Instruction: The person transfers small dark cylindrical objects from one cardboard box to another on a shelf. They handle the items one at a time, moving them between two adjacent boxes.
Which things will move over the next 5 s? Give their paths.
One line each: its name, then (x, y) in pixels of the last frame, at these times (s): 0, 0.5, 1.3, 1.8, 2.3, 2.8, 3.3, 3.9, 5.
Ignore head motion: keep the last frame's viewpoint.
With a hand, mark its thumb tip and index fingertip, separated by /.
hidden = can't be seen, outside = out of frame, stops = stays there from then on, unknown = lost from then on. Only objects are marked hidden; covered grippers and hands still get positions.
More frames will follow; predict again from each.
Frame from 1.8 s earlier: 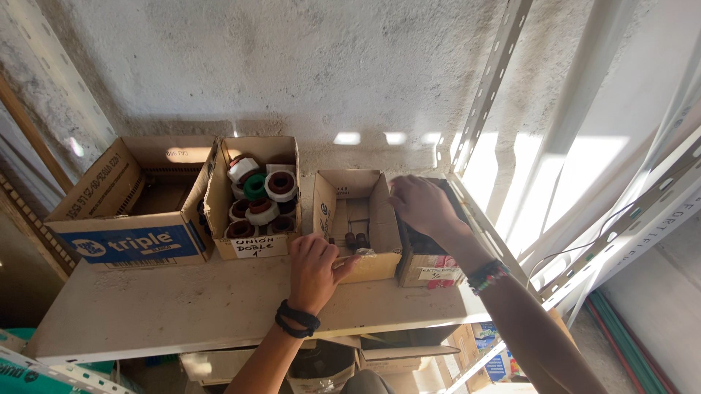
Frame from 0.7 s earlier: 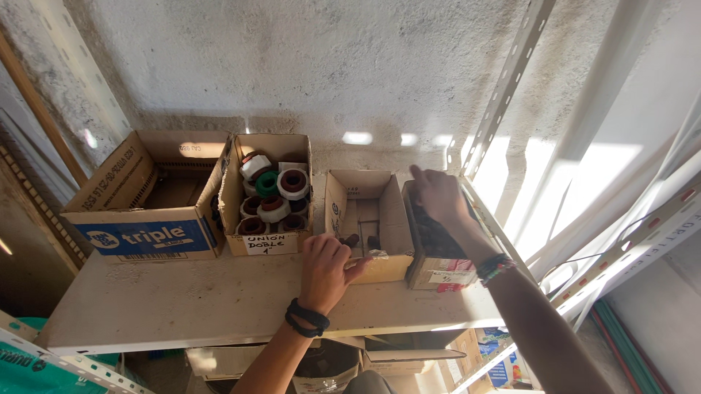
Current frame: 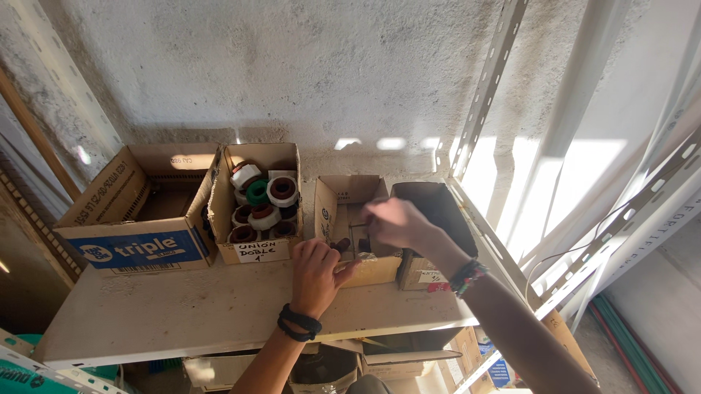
small plain cardboard box: (356, 229) (356, 229) (356, 229) (356, 229) (356, 229) (356, 229) (359, 229) (352, 220) (358, 205)
small dark brown pipe fitting: (364, 246) (364, 246) (364, 246) (360, 231) (357, 216) (354, 201) hidden hidden hidden
left hand: (359, 262)/(335, 266) (363, 265)/(339, 267) (361, 264)/(337, 266) (365, 268)/(338, 265) (366, 270)/(337, 265) (367, 269)/(339, 264) (367, 270)/(339, 265) (367, 267)/(340, 267) (345, 272)/(343, 272)
right hand: (367, 222)/(366, 217) (342, 248)/(341, 241) (422, 211)/(437, 206) (363, 240)/(361, 234) (369, 234)/(368, 230) (351, 209)/(352, 206) (430, 195)/(438, 202) (374, 218)/(400, 206) (381, 232)/(405, 217)

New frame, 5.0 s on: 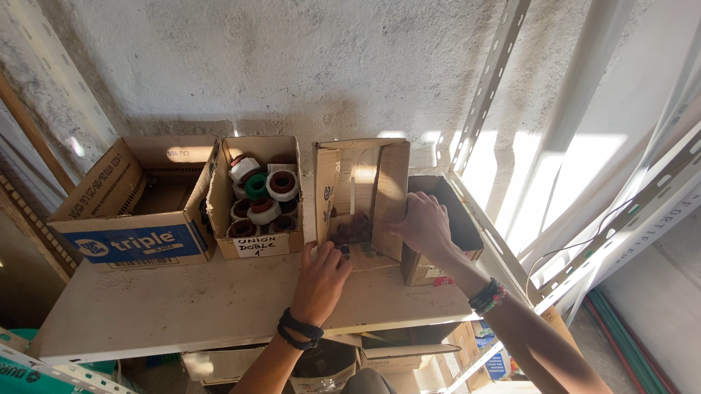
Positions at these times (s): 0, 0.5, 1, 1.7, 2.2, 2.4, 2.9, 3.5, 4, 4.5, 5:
small dark brown pipe fitting: (342, 239) (342, 239) (348, 251) (359, 257) (437, 228) (451, 229) hidden hidden hidden hidden hidden
small dark brown pipe fitting: hidden hidden hidden (344, 251) (344, 251) (344, 251) (343, 256) (417, 238) hidden hidden hidden
left hand: (346, 270)/(344, 270) (348, 269)/(338, 268) (338, 268)/(339, 270) (344, 264)/(339, 263) (349, 267)/(339, 250) (343, 264)/(340, 249) (337, 268)/(338, 257) stops
right hand: (383, 230)/(407, 214) (380, 217)/(414, 187) (359, 268)/(352, 247) (367, 269)/(364, 257) (438, 234)/(440, 218) (444, 233)/(446, 220) (346, 269)/(342, 261) (408, 247)/(412, 233) (443, 226)/(445, 213) (381, 254)/(375, 254) (353, 238)/(354, 227)

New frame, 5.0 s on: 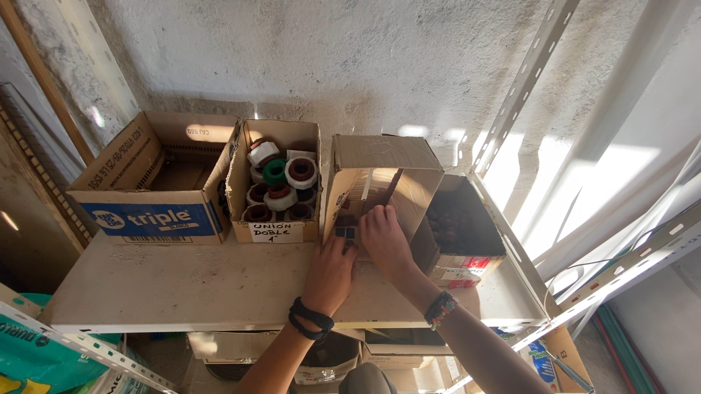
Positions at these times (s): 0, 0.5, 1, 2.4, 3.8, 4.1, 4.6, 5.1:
small dark brown pipe fitting: hidden hidden hidden hidden (348, 233) (363, 237) (369, 243) (480, 216)
right hand: (370, 230)/(372, 219) (368, 229)/(373, 218) (462, 217)/(481, 211) (370, 225)/(376, 227) (353, 258)/(346, 236) (366, 247)/(367, 231) (376, 249)/(372, 239) (480, 223)/(484, 213)

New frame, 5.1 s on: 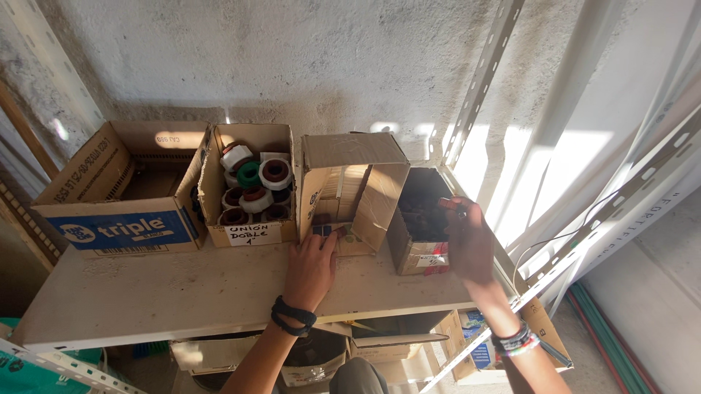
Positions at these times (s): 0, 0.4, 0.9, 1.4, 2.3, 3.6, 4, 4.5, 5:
small dark brown pipe fitting: (321, 220) (321, 220) (331, 228) (380, 230) hidden hidden hidden hidden hidden
small dark brown pipe fitting: hidden hidden hidden (321, 221) (321, 221) hidden (323, 221) (378, 215) (443, 209)
left hand: (333, 254)/(336, 236) (332, 254)/(335, 236) (326, 258)/(334, 238) (333, 256)/(330, 246) stops
right hand: (450, 211)/(453, 201) (432, 213)/(443, 204) (342, 244)/(331, 229) (386, 244)/(374, 228) (332, 241)/(332, 234) (342, 231)/(342, 226) (331, 233)/(327, 212) (354, 233)/(361, 231) (426, 211)/(440, 205)

